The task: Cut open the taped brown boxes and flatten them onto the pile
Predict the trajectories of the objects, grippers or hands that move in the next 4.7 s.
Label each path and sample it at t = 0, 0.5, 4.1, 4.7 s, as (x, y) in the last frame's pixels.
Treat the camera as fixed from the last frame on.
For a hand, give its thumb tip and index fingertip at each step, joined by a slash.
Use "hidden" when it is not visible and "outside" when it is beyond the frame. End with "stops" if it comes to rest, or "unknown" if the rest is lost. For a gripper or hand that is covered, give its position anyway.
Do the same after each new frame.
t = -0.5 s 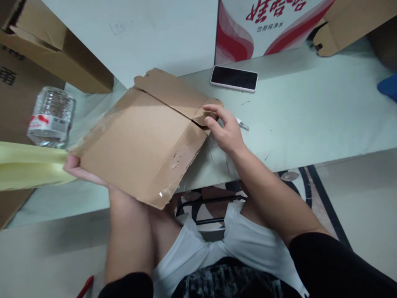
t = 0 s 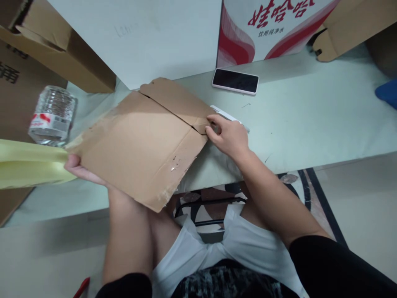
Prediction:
brown cardboard box with torn tape: (144, 142) (142, 142) (336, 33) (336, 33)
brown cardboard box with shiny tape patches: (65, 48) (65, 48) (65, 48) (50, 46)
left hand: (68, 154)/(88, 142) (71, 151)/(89, 139) (156, 123)/(170, 130) (126, 127)/(135, 129)
right hand: (207, 128)/(206, 122) (205, 138)/(206, 142) unknown

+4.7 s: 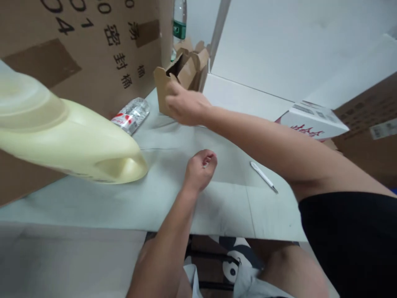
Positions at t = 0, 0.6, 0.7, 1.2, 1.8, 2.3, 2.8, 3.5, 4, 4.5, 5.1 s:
brown cardboard box with shiny tape patches: (174, 84) (183, 109) (196, 129) (325, 190) (308, 185) (307, 184) (296, 183) (270, 175) (291, 170) (292, 179) (302, 185)
left hand: (215, 157)/(215, 160) (176, 152)/(175, 151) (173, 150)/(168, 146) (236, 161)/(222, 132) (216, 169)/(203, 157) (225, 174)/(214, 163) (230, 167)/(211, 145) (219, 156)/(218, 144) (221, 151)/(218, 165) unknown
right hand: (175, 112)/(174, 112) (202, 118)/(200, 122) (228, 141)/(223, 145) (299, 215)/(299, 206) (279, 198)/(274, 183) (273, 194)/(282, 168) (274, 193)/(288, 167) (276, 183)/(262, 172) (273, 199)/(290, 166) (283, 192)/(267, 169) (268, 179)/(266, 169)

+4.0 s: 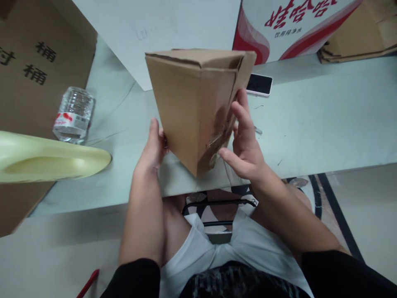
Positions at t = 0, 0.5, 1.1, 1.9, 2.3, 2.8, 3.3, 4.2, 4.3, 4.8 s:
brown cardboard box with shiny tape patches: (197, 108) (204, 121) (196, 126) (204, 123) (198, 122) stops
white utility knife: (257, 130) (257, 130) (240, 117) (320, 102) (278, 155) (278, 158) (270, 154) (279, 154) (277, 154) (289, 143)
right hand: (208, 152)/(223, 99) (224, 140)/(215, 114) (236, 124)/(235, 113) (268, 109)/(266, 101) (227, 146)/(225, 148) (225, 148)/(225, 151) (221, 147)/(221, 151) (226, 151)/(229, 154) (223, 152)/(227, 156) (232, 150)/(232, 151)

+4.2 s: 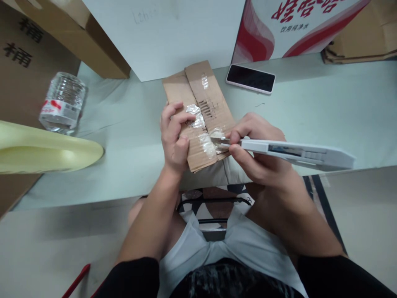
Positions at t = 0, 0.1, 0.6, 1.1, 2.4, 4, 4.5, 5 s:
brown cardboard box with shiny tape patches: (198, 117) (199, 117) (200, 116) (202, 117) (191, 109) (209, 156) (208, 162) (176, 131)
white utility knife: (285, 151) (283, 152) (294, 140) (302, 118) (313, 108) hidden hidden hidden
left hand: (191, 138)/(194, 121) (191, 138)/(195, 121) (190, 138)/(193, 119) (189, 137)/(194, 120) (176, 151)/(154, 116) (159, 125)/(165, 131) (148, 153)/(170, 123) unknown
right hand: (227, 147)/(230, 151) (223, 148)/(227, 152) (234, 146)/(233, 148) (256, 136)/(250, 147) (269, 115)/(262, 120) (278, 121)/(252, 105) unknown

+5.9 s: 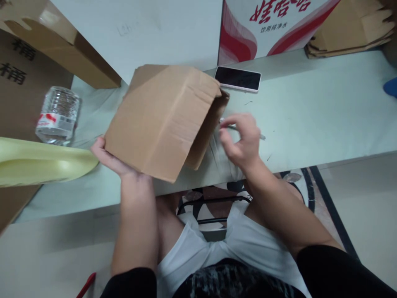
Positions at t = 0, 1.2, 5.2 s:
brown cardboard box with shiny tape patches: (166, 123) hidden (348, 13)
right hand: (216, 132)/(215, 127) (221, 127)/(221, 120) (333, 51)/(328, 55)

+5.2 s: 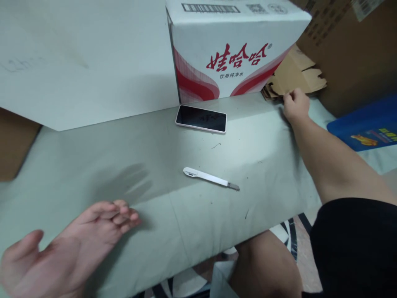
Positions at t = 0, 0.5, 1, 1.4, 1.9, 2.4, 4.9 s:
brown cardboard box with shiny tape patches: (297, 74) (292, 81) stops
brown cardboard box with taped seam: (16, 142) (16, 142) (16, 142) outside (73, 143) (126, 213) (161, 172)
right hand: (287, 97)/(283, 100) (280, 106)/(278, 106) unknown

